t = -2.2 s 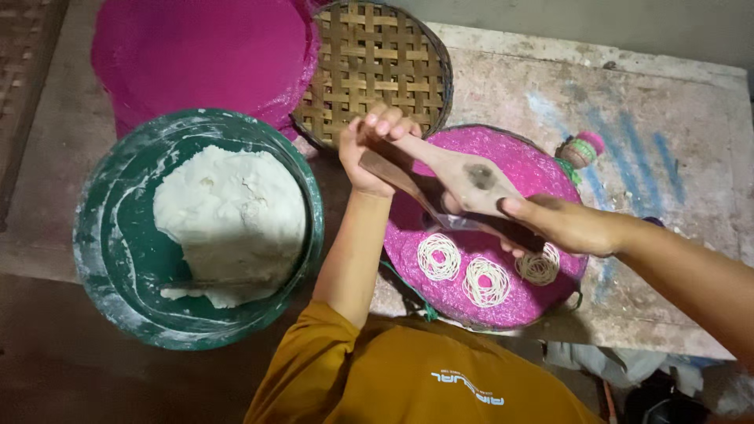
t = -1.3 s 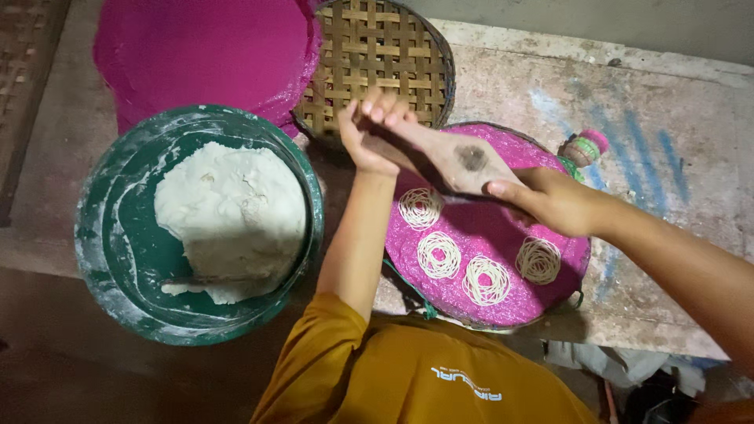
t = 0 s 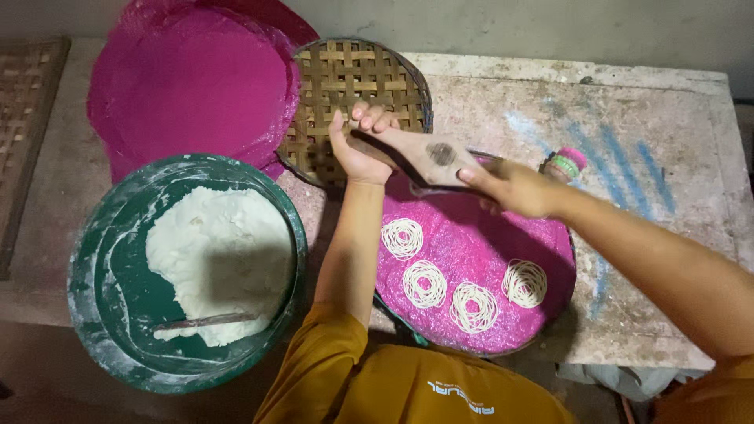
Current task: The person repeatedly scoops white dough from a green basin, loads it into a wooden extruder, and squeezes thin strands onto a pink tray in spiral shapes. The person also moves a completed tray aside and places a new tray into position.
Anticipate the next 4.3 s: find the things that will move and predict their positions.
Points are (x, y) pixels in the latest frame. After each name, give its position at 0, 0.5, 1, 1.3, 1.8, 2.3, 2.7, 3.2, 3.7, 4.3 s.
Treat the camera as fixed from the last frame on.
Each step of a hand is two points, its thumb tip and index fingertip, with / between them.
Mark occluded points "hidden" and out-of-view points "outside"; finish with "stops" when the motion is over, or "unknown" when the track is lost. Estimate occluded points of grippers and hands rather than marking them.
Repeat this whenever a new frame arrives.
wooden dough extruder: (436, 160) (434, 150) (461, 151) (480, 153) (517, 198) (538, 161) (547, 164) (576, 165) (601, 216) outside
left hand: (334, 111)/(354, 119) (337, 97)/(356, 107) (384, 110)/(414, 122) (420, 176)/(426, 169) (403, 119)/(442, 137) (438, 85)/(459, 115) (451, 82)/(466, 112) (504, 137)/(520, 159) (495, 246)/(488, 214) outside
right hand: (465, 172)/(477, 201) (462, 160)/(480, 195) (494, 163)/(509, 193) (507, 173)/(516, 196) (551, 206)/(545, 246) (566, 172)/(570, 197) (577, 177)/(580, 202) (611, 184)/(615, 213) (627, 273)/(623, 251) outside

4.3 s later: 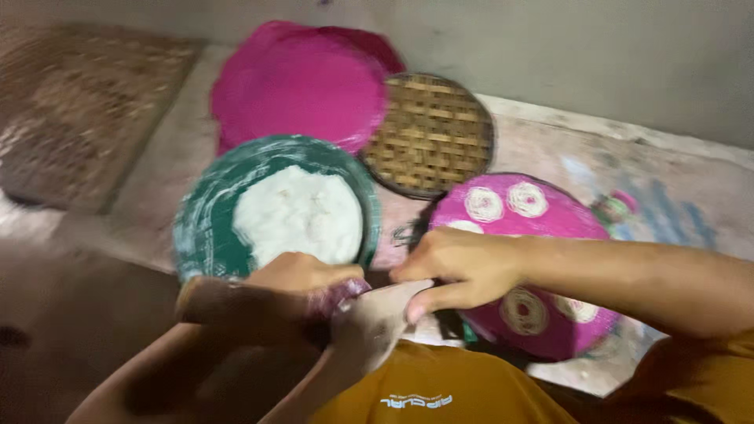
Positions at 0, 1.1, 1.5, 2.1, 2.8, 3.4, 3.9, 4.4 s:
wooden dough extruder: (353, 324) (86, 250) (78, 255) (142, 278) (132, 272) (122, 254) (88, 233) (99, 218)
flat wooden spatula: hidden hidden (278, 275) (262, 240) (227, 246) (209, 236) (189, 228) (215, 227)
left hand: (340, 320)/(350, 291) (113, 260)/(99, 249) (99, 261)/(87, 251) (160, 281)/(138, 249) (161, 280)/(149, 251) (156, 262)/(129, 228) (117, 232)/(87, 213) (122, 222)/(92, 202)
right hand: (414, 323)/(425, 298) (186, 253)/(190, 250) (212, 286)/(212, 279) (188, 261)/(196, 254) (142, 268)/(141, 261) (136, 253)/(133, 249) (138, 257)/(115, 232) (177, 246)/(152, 228)

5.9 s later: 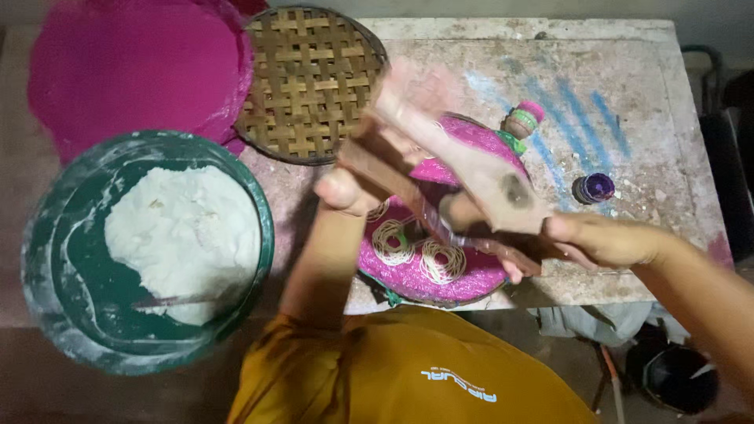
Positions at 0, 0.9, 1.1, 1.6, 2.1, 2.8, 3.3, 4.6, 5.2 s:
wooden dough extruder: (485, 203) (432, 156) (426, 174) (447, 167) (473, 159) (484, 172) (495, 167) (527, 134) (510, 102)
left hand: (386, 194)/(442, 120) (338, 92)/(352, 97) (328, 108)/(342, 113) (381, 127)/(408, 150) (392, 177)/(389, 152) (392, 100)/(410, 115) (400, 100)/(417, 115) (432, 52)/(459, 75) (426, 26)/(446, 50)
right hand: (552, 222)/(496, 242) (463, 174)/(477, 202) (451, 189)/(468, 225) (475, 185)/(487, 214) (500, 182)/(495, 213) (511, 184)/(519, 220) (519, 180)/(529, 214) (553, 145)/(555, 183) (534, 115)/(532, 127)

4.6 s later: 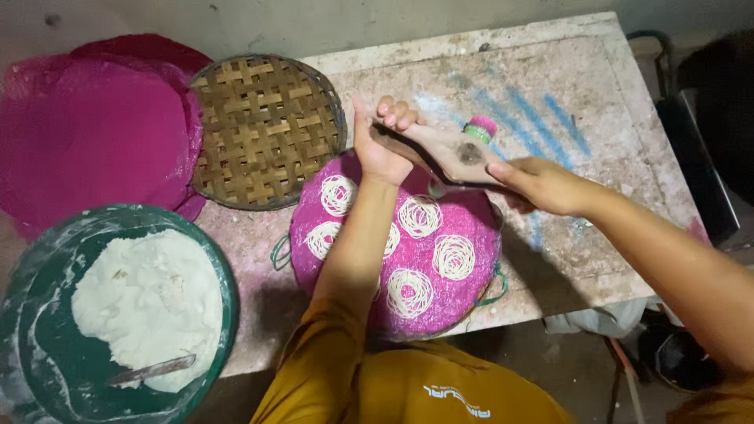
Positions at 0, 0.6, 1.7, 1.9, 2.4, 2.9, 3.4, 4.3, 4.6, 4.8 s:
wooden dough extruder: (462, 160) (443, 129) (506, 124) (500, 169) (470, 273) outside outside outside outside outside
flat wooden spatula: (153, 370) (153, 370) (153, 370) (153, 370) (153, 370) (153, 370) (145, 341) (128, 277) (62, 297) (78, 315)
left hand: (351, 95)/(380, 113) (344, 68)/(368, 88) (428, 160)/(414, 148) (399, 138)/(432, 130) (482, 315)/(492, 279) outside outside outside outside outside
right hand: (491, 167)/(505, 202) (467, 140)/(473, 148) (526, 138)/(529, 164) (536, 183)/(537, 220) (524, 319)/(520, 283) outside outside (41, 342)/(39, 340) outside outside

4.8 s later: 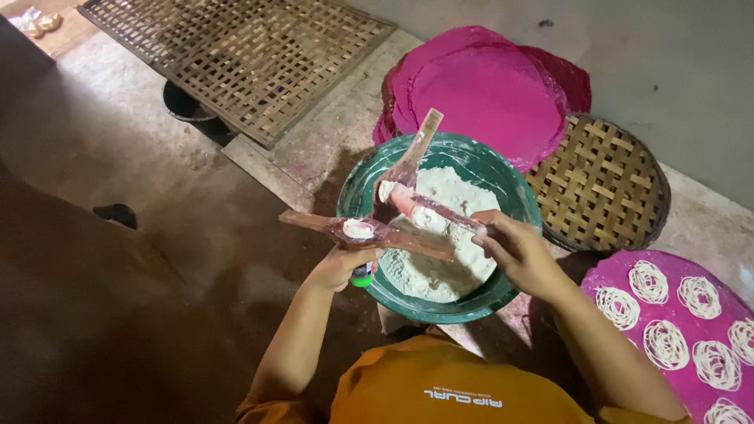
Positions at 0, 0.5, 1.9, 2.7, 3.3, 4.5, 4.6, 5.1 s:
wooden dough extruder: (370, 219) (344, 212) (333, 185) (361, 195) (424, 243) (354, 183) (345, 174) (712, 390)
flat wooden spatula: (454, 217) (461, 215) (415, 239) (451, 250) (448, 252) (410, 237) (417, 238) (399, 272)
left hand: (377, 254)/(377, 251) (360, 235)/(328, 184) (357, 185)/(352, 179) (373, 198)/(361, 175) (443, 266)/(440, 231) (364, 199)/(354, 184) (362, 196)/(355, 189) (644, 407)/(656, 358)
right hand: (478, 242)/(471, 221) (492, 237)/(478, 224) (436, 244)/(425, 232) (471, 256)/(448, 248) (469, 263)/(459, 251) (446, 274)/(432, 248) (451, 278)/(433, 252) outside

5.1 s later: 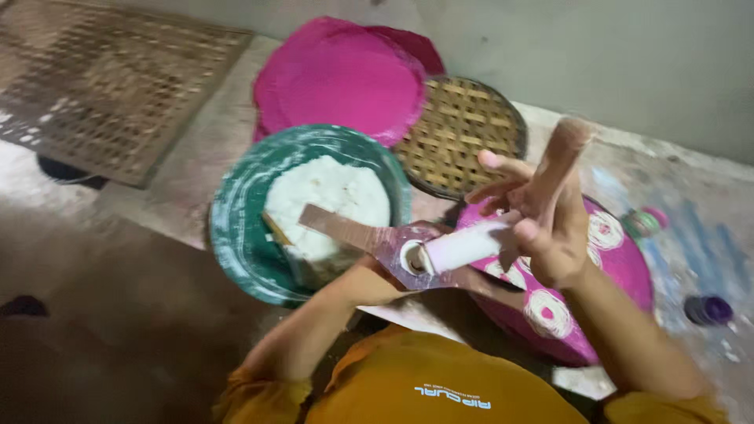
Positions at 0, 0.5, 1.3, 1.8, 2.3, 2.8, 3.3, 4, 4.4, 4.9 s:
wooden dough extruder: (454, 250) (611, 307) outside outside (705, 332) (684, 331) (691, 329) (687, 320) outside (727, 385)
pink lined tray with dough spirals: (554, 277) (554, 277) (554, 271) (552, 265) (579, 263) (579, 263) (579, 263) (579, 263) (579, 263) (562, 266)
left hand: (438, 287)/(441, 244) (557, 323)/(568, 308) (505, 298)/(492, 266) (509, 200)/(483, 192) (620, 227)/(650, 232) (595, 237)/(615, 246) (602, 236)/(622, 245) (592, 293)/(588, 286) (528, 290)/(525, 263) (478, 249)/(479, 241)
right hand: (518, 228)/(540, 141) (659, 351)/(708, 266) outside outside/(730, 358) (751, 366)/(698, 390) (719, 361)/(715, 416) (720, 360)/(723, 414) (727, 358)/(700, 377) outside/(747, 404) (713, 412)/outside

